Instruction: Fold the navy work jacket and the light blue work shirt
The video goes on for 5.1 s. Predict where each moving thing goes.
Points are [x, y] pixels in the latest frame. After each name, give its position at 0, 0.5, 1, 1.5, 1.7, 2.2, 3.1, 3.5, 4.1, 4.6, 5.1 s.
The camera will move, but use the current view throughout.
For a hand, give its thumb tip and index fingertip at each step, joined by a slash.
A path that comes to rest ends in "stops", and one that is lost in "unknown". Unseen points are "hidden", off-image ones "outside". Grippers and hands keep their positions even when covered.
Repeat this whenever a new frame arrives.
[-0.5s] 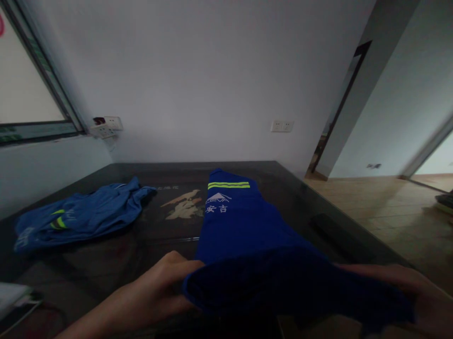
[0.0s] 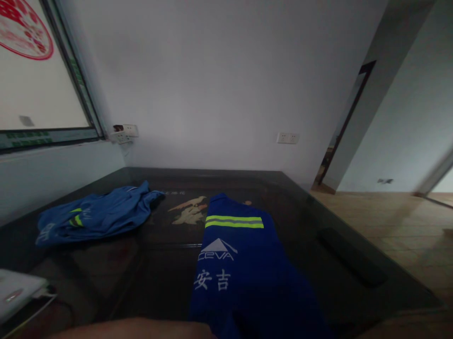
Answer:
navy work jacket: [265, 260] [270, 257] [245, 245] [249, 246] [249, 240] [241, 238] stops

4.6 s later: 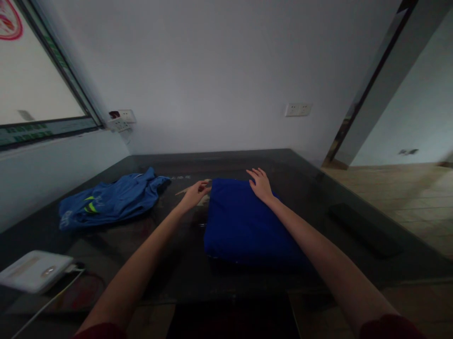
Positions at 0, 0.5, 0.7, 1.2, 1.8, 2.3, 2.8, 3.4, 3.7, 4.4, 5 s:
left hand: [207, 191]/[209, 185] [209, 239]/[213, 222] [215, 247]/[216, 227] [214, 260]/[219, 249] [207, 260]/[209, 239] [238, 255]/[245, 238] [238, 260]/[244, 240] [230, 230]/[236, 221] [240, 244]/[245, 230] [241, 244]/[247, 230] [239, 201]/[242, 195]
right hand: [250, 180]/[246, 172] [209, 193]/[210, 186] stops

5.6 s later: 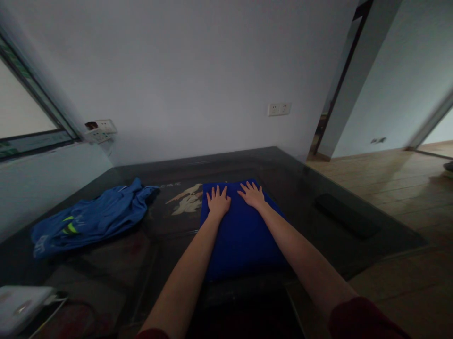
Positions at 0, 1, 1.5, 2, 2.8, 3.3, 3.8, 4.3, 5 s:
navy work jacket: [241, 228] [241, 228] [241, 228] [241, 227] [261, 206] [285, 181] [292, 179] [290, 177] [289, 172]
left hand: [228, 196]/[225, 186] [216, 188]/[220, 185] [204, 199]/[204, 196] unknown
right hand: [238, 191]/[241, 184] [240, 192]/[240, 180] [289, 216]/[284, 209] [280, 220]/[275, 215] [287, 194]/[274, 184] [311, 175]/[300, 168] [311, 176]/[308, 170] unknown

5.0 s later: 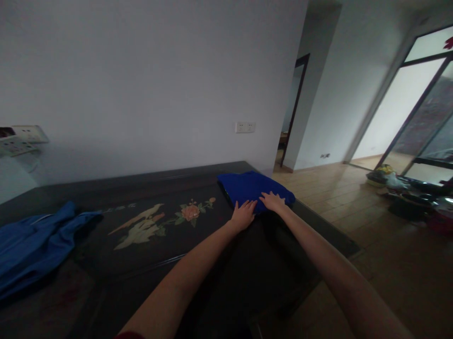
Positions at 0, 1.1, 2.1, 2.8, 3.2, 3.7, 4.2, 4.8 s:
light blue work shirt: [35, 245] [35, 245] [35, 245] [35, 245] outside outside [153, 254] [177, 267]
left hand: [255, 216]/[259, 203] [254, 220]/[257, 208] [174, 233]/[185, 226] outside outside [53, 249]/[67, 246] [176, 293]/[182, 277] [148, 251]/[149, 240]
right hand: [260, 198]/[262, 194] [260, 195]/[261, 190] [217, 234]/[211, 226] [89, 269]/[77, 268] [24, 284]/[19, 265] [100, 238]/[86, 241] [208, 264]/[198, 269] [212, 240]/[214, 234]

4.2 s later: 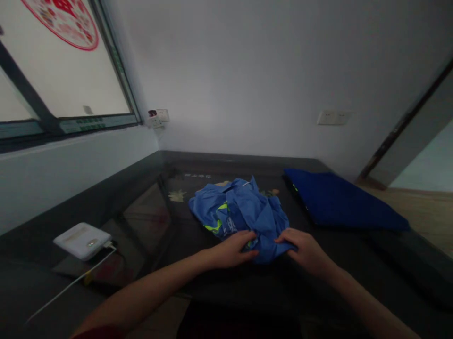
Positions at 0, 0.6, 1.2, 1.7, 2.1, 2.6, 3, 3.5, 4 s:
light blue work shirt: [242, 217] [261, 235] [264, 238] [256, 246] [257, 248] [260, 252] [260, 252] [250, 253] [259, 229]
left hand: [258, 255]/[260, 246] [232, 214]/[231, 206] [224, 210]/[225, 209] [214, 193]/[219, 200] [225, 212]/[225, 202] [212, 205]/[212, 200] [207, 258]/[197, 254] [200, 257]/[198, 244] [209, 210]/[214, 192]
right hand: [285, 246]/[275, 246] [297, 227]/[294, 222] [294, 231]/[286, 222] [213, 293]/[200, 286] [212, 291]/[200, 284] [246, 285]/[232, 272] [245, 212]/[235, 202] [226, 200]/[221, 200] unknown

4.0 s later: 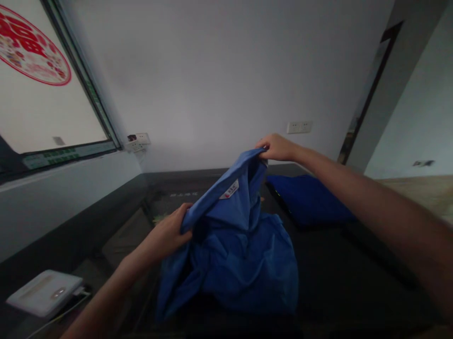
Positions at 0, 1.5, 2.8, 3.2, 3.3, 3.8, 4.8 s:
light blue work shirt: [234, 240] [215, 151] hidden hidden hidden [217, 195] [230, 242]
left hand: [191, 229]/[195, 210] outside unknown

